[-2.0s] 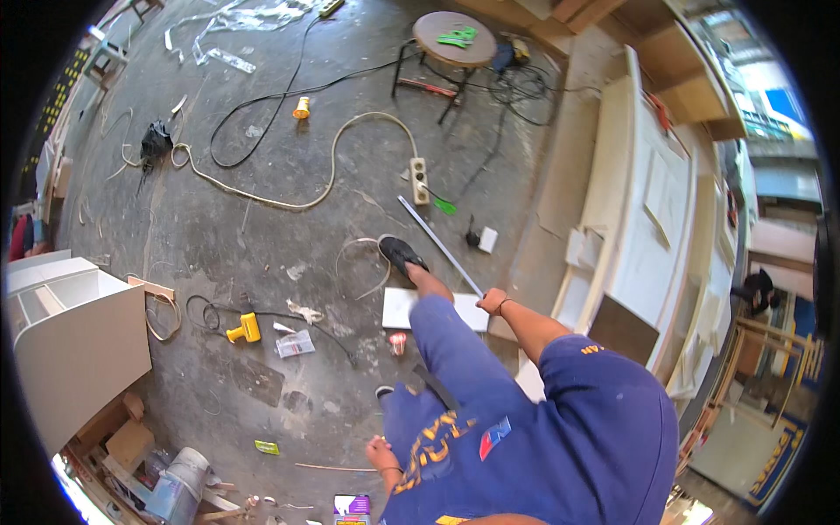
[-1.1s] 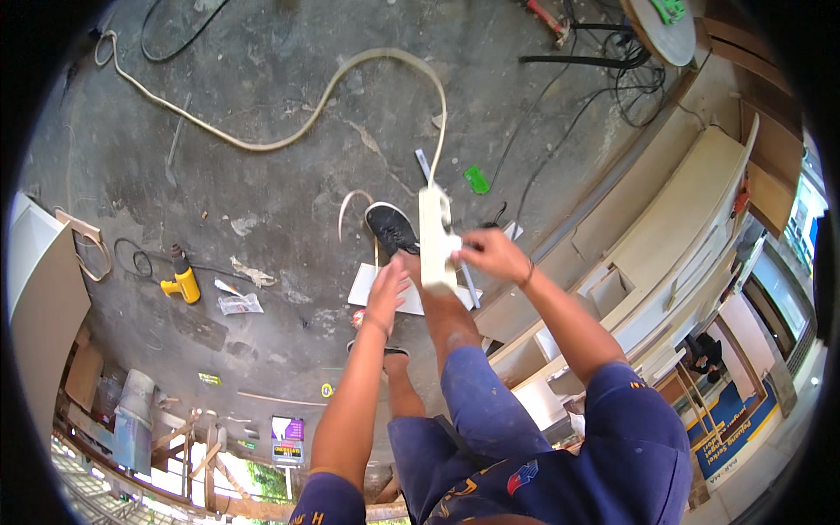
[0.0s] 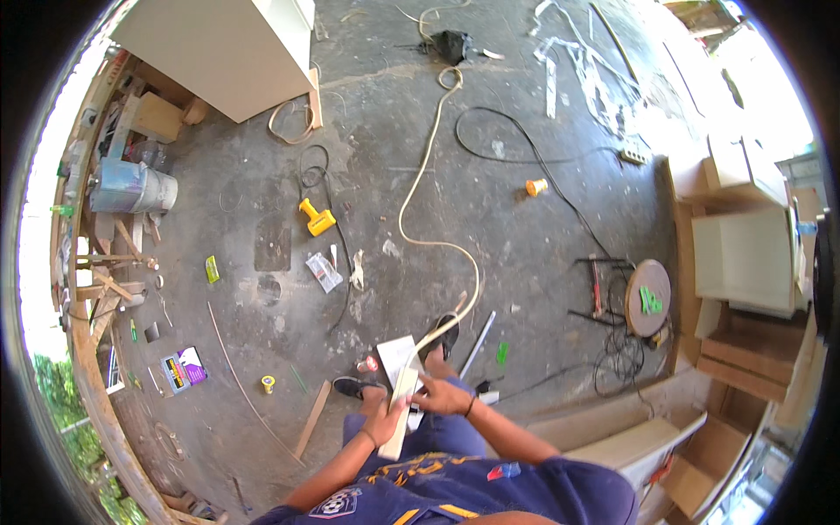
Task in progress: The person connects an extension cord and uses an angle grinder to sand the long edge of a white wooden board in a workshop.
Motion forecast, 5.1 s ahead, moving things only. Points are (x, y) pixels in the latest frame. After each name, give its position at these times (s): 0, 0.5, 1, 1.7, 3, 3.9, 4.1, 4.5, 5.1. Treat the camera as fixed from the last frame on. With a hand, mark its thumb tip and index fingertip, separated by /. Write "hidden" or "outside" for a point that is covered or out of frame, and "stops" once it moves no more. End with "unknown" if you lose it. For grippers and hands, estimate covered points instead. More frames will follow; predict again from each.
cream power strip with white cord: (398, 413) (335, 432) (313, 433) (237, 410) (351, 497) (330, 445) (284, 382) (318, 394) (321, 426)
black cable with black plug: hidden (363, 396) (326, 390) (409, 365) (437, 409) (476, 398) (501, 423) (489, 380) (323, 413)
left hand: (403, 401)/(406, 399) (327, 423)/(337, 413) (304, 420)/(318, 408) (226, 400)/(242, 391) (309, 379)/(318, 364) (313, 393)/(313, 389) (304, 380)/(296, 374) (327, 412)/(325, 377) (333, 429)/(332, 398)
right hand: (410, 398)/(412, 383) (337, 439)/(349, 434) (314, 450)/(330, 432) (589, 417)/(588, 417) (374, 519)/(386, 515) outside outside (588, 470)/(605, 467) (341, 453)/(344, 456)

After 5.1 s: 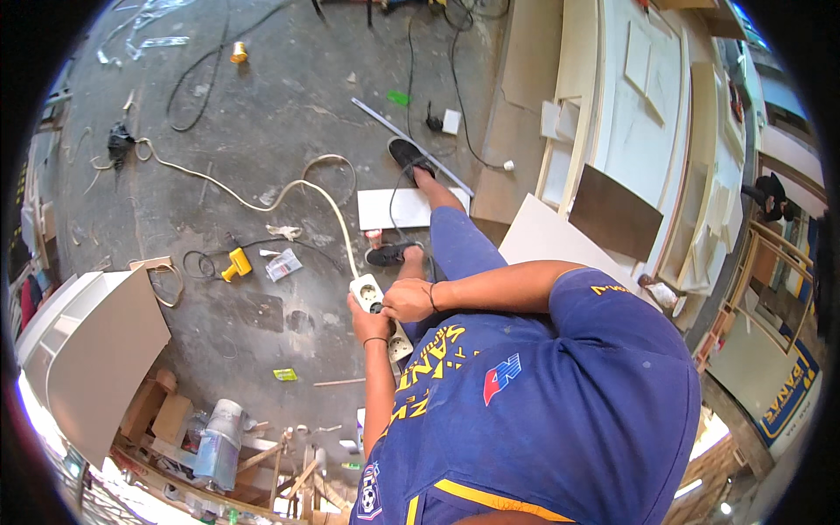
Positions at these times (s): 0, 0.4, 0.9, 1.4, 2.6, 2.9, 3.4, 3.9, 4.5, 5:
cream power strip with white cord: (381, 318) (366, 363) (383, 297) (382, 265) (249, 135) (166, 127) (104, 140) (209, 167) (240, 115) (240, 115)
black cable with black plug: (381, 308) (351, 68) hidden hidden hidden hidden hidden hidden hidden hidden
black cable with white plug: (508, 165) (508, 165) (508, 169) (430, 158) (215, 98) (140, 108) (114, 122) (209, 156) hidden hidden
left hand: (387, 307)/(353, 296) (371, 351)/(357, 357) (384, 303)/(380, 308) (380, 272)/(393, 266) (210, 138)/(250, 110) (153, 127)/(184, 105) (126, 113)/(140, 124) (223, 164)/(229, 171) (291, 91)/(312, 113) (311, 26)/(332, 43)
right hand: (382, 313)/(394, 309) (374, 107)/(375, 98) (477, 174)/(480, 173) (461, 141)/(459, 133) (255, 75)/(248, 66) (166, 88)/(164, 81) (128, 109)/(134, 99) (185, 98)/(191, 93) (242, 20)/(249, 18) (232, 44)/(232, 44)

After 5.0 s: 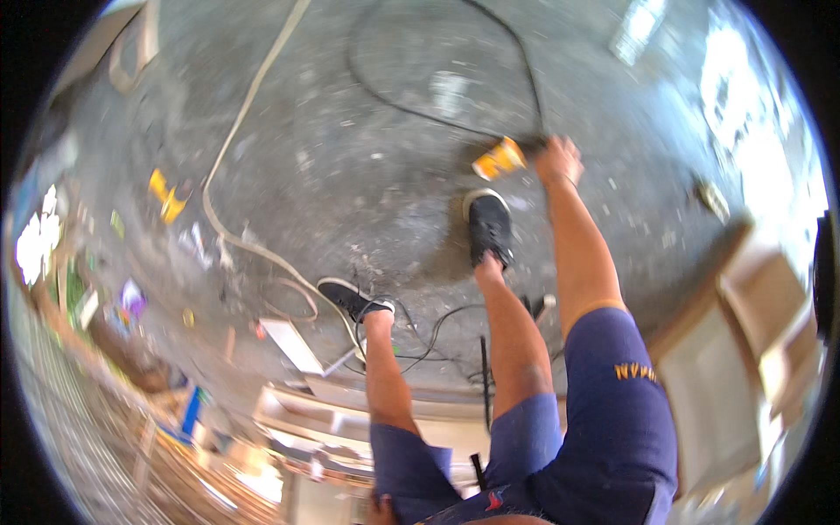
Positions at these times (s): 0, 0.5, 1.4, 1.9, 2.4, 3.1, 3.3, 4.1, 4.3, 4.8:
beige power strip with black cord: (713, 199) (687, 213) (154, 459) (141, 431) (102, 387) (76, 346) (70, 349) (49, 359) (39, 377) hidden
left hand: (386, 490)/(373, 479) (405, 487)/(395, 477) (225, 504)/(232, 491) (177, 454)/(171, 451) (187, 456)/(180, 449) (79, 394)/(80, 388) (70, 377)/(69, 370) (54, 362)/(48, 349) (49, 361)/(45, 351) (47, 363)/(45, 353)
right hand: (547, 153)/(549, 145) (555, 269)/(556, 263) outside outside (92, 446)/(89, 446) (70, 396)/(72, 383) (68, 386)/(64, 372) (53, 356)/(51, 346) (59, 341)/(59, 335) (51, 327)/(54, 322)

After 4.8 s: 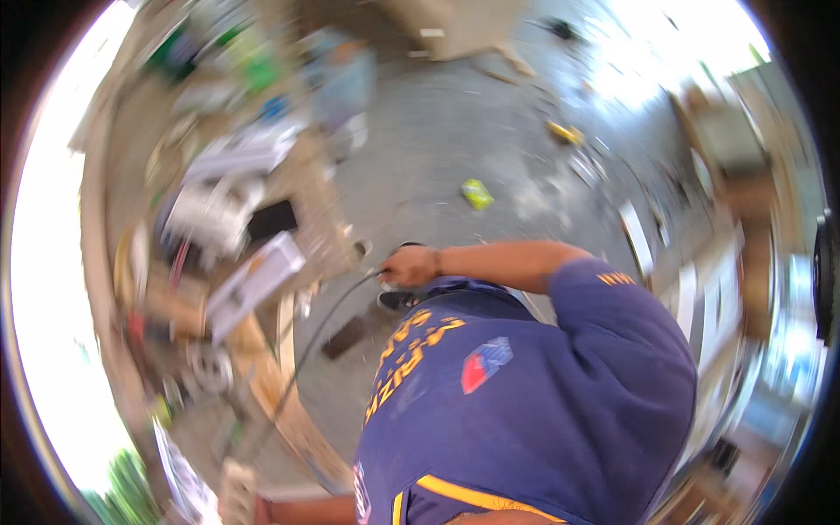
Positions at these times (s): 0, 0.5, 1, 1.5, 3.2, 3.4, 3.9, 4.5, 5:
beige power strip with black cord: (238, 493) outside (380, 476) (330, 435) (291, 446) (288, 456) (303, 407) (357, 401) (384, 422)
red and black angle grinder: (147, 328) (147, 328) (147, 328) (147, 328) (147, 328) (147, 328) (146, 329) (135, 321) (170, 478)
left hand: (224, 507)/(209, 476) outside (379, 516)/(361, 483) (323, 468)/(307, 436) (289, 486)/(267, 449) (278, 459)/(279, 443) (309, 390)/(294, 403) (358, 385)/(354, 403) (385, 408)/(381, 420)
right hand: (383, 285)/(388, 280) (292, 386)/(310, 382) (279, 336)/(280, 328) (245, 360)/(255, 360) (268, 466)/(256, 463) (270, 462)/(258, 453) (142, 346)/(134, 341) (125, 334)/(128, 324) (163, 476)/(168, 479)

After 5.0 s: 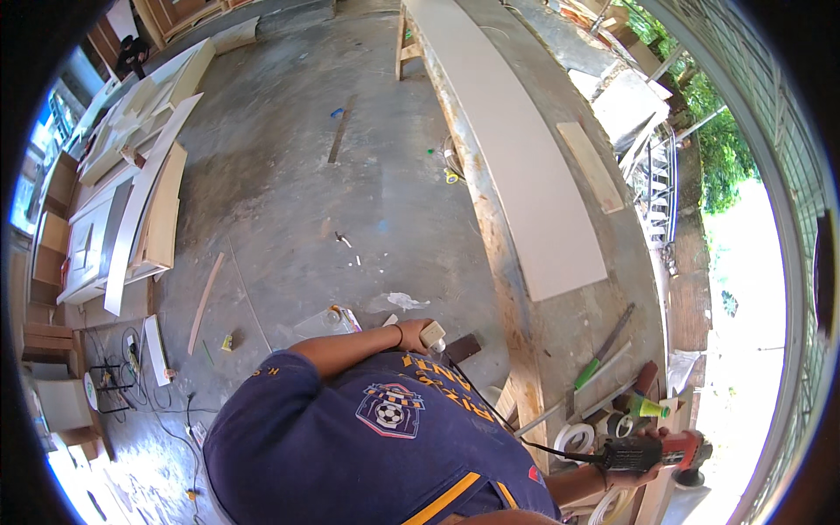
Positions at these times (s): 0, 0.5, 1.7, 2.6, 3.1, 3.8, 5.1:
beige power strip with black cord: (432, 335) (407, 265) hidden hidden hidden hidden outside
red and black angle grinder: (656, 454) (668, 262) (313, 24) (324, 21) outside outside outside
long white wooden board: (518, 138) (518, 138) (518, 138) (465, 54) (454, 35) outside (439, 21)
left hand: (425, 358)/(435, 332) (412, 293)/(411, 272) (333, 51)/(338, 58) (320, 34)/(323, 41) (334, 14)/(335, 18) outside outside
right hand: (658, 464)/(669, 429) (677, 288)/(683, 244) (326, 55)/(334, 49) (425, 34)/(454, 36) (432, 40)/(458, 41) outside outside

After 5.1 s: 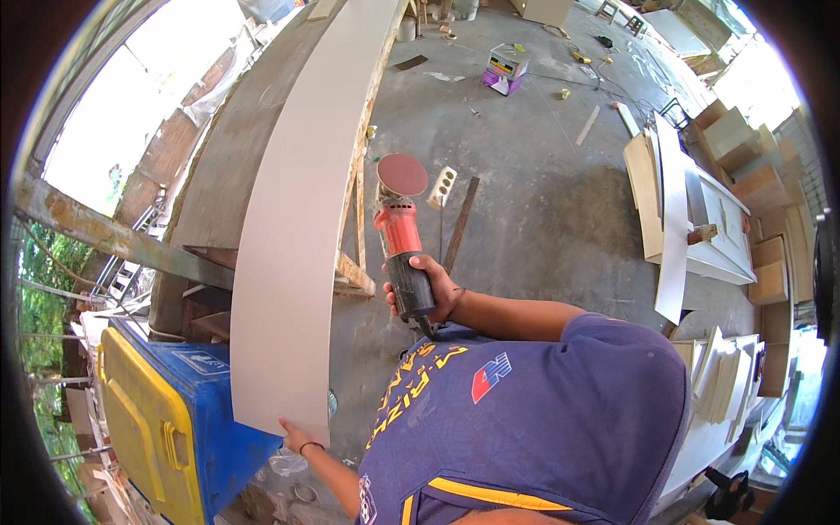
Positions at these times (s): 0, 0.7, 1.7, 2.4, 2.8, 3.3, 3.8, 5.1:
beige power strip with black cord: (442, 186) (442, 186) (442, 186) (442, 186) (442, 186) (517, 388) (418, 413) (377, 410)
red and black angle grinder: (402, 243) (349, 237) (342, 209) (521, 333) (564, 456) outside outside (389, 477)
long white wooden board: (302, 184) (312, 206) (300, 163) (327, 214) (366, 245) (365, 272) stops
left hand: (279, 415)/(296, 429) (312, 432)/(333, 444) (323, 411)/(343, 412) (383, 383)/(397, 382) (431, 368)/(442, 367) (507, 441)/(500, 439) (369, 485)/(365, 474) (344, 512)/(368, 472)
right hand: (411, 259)/(386, 269) (356, 263)/(354, 250) (353, 232)/(350, 215) (525, 363)/(503, 340) (552, 476)/(551, 436) outside outside (400, 471)/(395, 463)

